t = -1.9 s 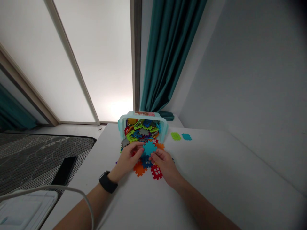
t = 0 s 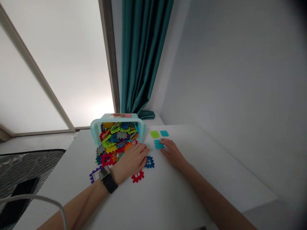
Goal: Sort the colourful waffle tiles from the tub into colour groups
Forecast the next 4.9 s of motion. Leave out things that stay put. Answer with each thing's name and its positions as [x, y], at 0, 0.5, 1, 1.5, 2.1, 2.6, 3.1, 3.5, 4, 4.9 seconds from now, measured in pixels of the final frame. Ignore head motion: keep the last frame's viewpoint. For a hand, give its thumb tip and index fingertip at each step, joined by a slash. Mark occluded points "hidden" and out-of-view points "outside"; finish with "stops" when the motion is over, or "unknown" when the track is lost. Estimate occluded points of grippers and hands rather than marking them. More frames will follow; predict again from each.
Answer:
solid turquoise waffle tile: [159, 144] [167, 134] [166, 135] stops
solid orange waffle tile: [129, 147] [129, 147] [129, 147] [129, 147] [129, 147] [128, 150] [126, 149] [124, 153] [122, 156] [120, 156]
left hand: [147, 159]/[152, 154] [157, 161]/[157, 159] [158, 161]/[157, 159] [155, 158]/[156, 156] [106, 150]/[111, 146] [109, 157]/[114, 157] [114, 160]/[118, 151] [119, 162]/[119, 149] [120, 165]/[118, 153] [115, 155]/[119, 150]
right hand: [161, 149]/[158, 143] [169, 138]/[166, 133] [169, 138]/[165, 135] [168, 138]/[165, 134] [137, 147]/[131, 146] [133, 154]/[127, 150] [132, 151]/[130, 151] [127, 157]/[127, 146] [129, 159]/[125, 146] [126, 164]/[122, 159]

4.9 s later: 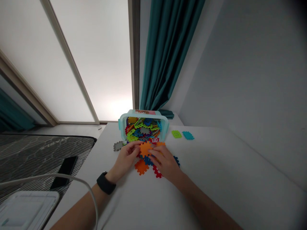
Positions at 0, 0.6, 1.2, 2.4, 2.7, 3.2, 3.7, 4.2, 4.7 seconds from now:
solid orange waffle tile: [146, 149] [148, 150] [155, 147] [181, 146] stops
red window waffle tile: [135, 151] [135, 151] [135, 151] [135, 151] [135, 151] [135, 151] [133, 152] [132, 152] [144, 153]
left hand: [141, 147]/[144, 143] [145, 159]/[145, 144] [143, 156]/[146, 145] [144, 157]/[149, 153] [143, 156]/[148, 152] [134, 150]/[137, 150] [132, 154]/[133, 151] [130, 156]/[130, 153] [144, 162]/[142, 151]
right hand: [151, 158]/[147, 152] [153, 157]/[149, 151] [158, 156]/[155, 149] [181, 150]/[180, 145] [185, 150]/[185, 141] [156, 148]/[152, 147] [153, 161]/[149, 158] [153, 160]/[148, 157] [153, 160]/[148, 153]

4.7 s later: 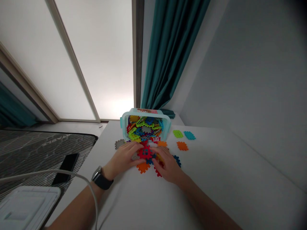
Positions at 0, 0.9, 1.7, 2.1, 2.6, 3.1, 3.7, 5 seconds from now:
red window waffle tile: [145, 152] [151, 150] [150, 152] [150, 152] [150, 152] [151, 152] [150, 155] [155, 153]
left hand: [145, 160]/[143, 150] [149, 151]/[145, 157] [149, 161]/[148, 147] [148, 161]/[147, 148] [148, 160]/[147, 149] [149, 162]/[148, 150] [146, 148]/[144, 157] [145, 149]/[146, 149]
right hand: [154, 158]/[149, 152] [155, 159]/[150, 150] [157, 161]/[151, 153] [156, 160]/[152, 148] [156, 160]/[153, 147] [155, 162]/[153, 155] [154, 152]/[156, 160] [156, 161]/[152, 154]

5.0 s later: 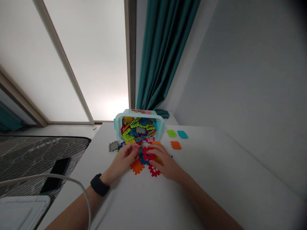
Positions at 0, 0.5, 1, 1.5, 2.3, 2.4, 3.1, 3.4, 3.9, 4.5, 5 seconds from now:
red window waffle tile: [148, 153] [188, 143] [187, 146] stops
lime window waffle tile: [128, 137] [128, 137] [128, 137] [128, 137] [128, 137] [129, 139] [132, 142] [143, 152] [145, 153] [144, 150] [144, 150]
left hand: [139, 150]/[140, 150] [142, 152]/[143, 155] [142, 153]/[143, 156] [142, 154]/[144, 157] [124, 145]/[125, 143] [125, 145]/[127, 140] [129, 144]/[130, 142] [140, 152]/[139, 147] [142, 162]/[142, 147] [140, 153]/[140, 156] [140, 158]/[140, 146]
right hand: [150, 162]/[146, 155] [189, 148]/[185, 144] [191, 151]/[186, 149] [192, 150]/[188, 146] [148, 151]/[141, 149] [149, 153]/[142, 151] [148, 154]/[142, 150] [146, 152]/[147, 156] [146, 149]/[150, 156] [148, 153]/[145, 149] [149, 150]/[145, 142]

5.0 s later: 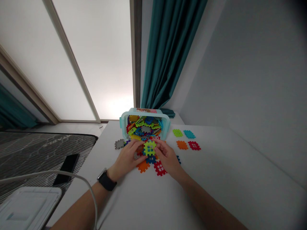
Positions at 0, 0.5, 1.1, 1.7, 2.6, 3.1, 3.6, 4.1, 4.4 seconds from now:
lime window waffle tile: [150, 148] [149, 148] [149, 149] [146, 151] [177, 138] [179, 133] stops
left hand: [146, 156]/[146, 144] [145, 156]/[144, 144] [143, 148]/[141, 150] [143, 147]/[141, 147] [142, 145]/[142, 145] [144, 147]/[144, 146] [145, 148]/[146, 149] stops
right hand: [154, 149]/[151, 140] [153, 155]/[149, 143] [153, 148]/[149, 149] [151, 158]/[147, 152] [178, 144]/[175, 140] [182, 137]/[178, 133] [181, 137]/[177, 132] [181, 136]/[177, 131] [181, 135]/[177, 130]

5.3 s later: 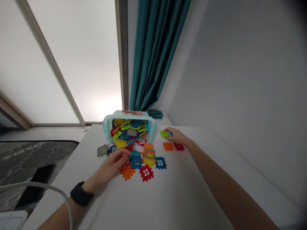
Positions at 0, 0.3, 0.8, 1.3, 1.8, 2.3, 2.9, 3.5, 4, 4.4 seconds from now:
solid grey waffle tile: [102, 150] [102, 150] [102, 150] [102, 150] [102, 151] [128, 157] [134, 155] [132, 153] [134, 152] [127, 155]
left hand: [130, 156]/[131, 156] [130, 156]/[131, 156] [121, 150]/[123, 150] [101, 145]/[103, 144] [101, 158]/[102, 154] [127, 166]/[128, 160] [130, 165]/[131, 149] [129, 162]/[129, 147] [127, 156]/[131, 149] [124, 151]/[127, 149]
right hand: [167, 137]/[164, 132] [167, 137]/[164, 131] [148, 144]/[145, 142] [139, 158]/[135, 158] [140, 158]/[134, 158] [139, 159]/[132, 156] [137, 154]/[138, 157] [137, 160]/[133, 150] [135, 161]/[137, 156] [133, 164]/[130, 160]

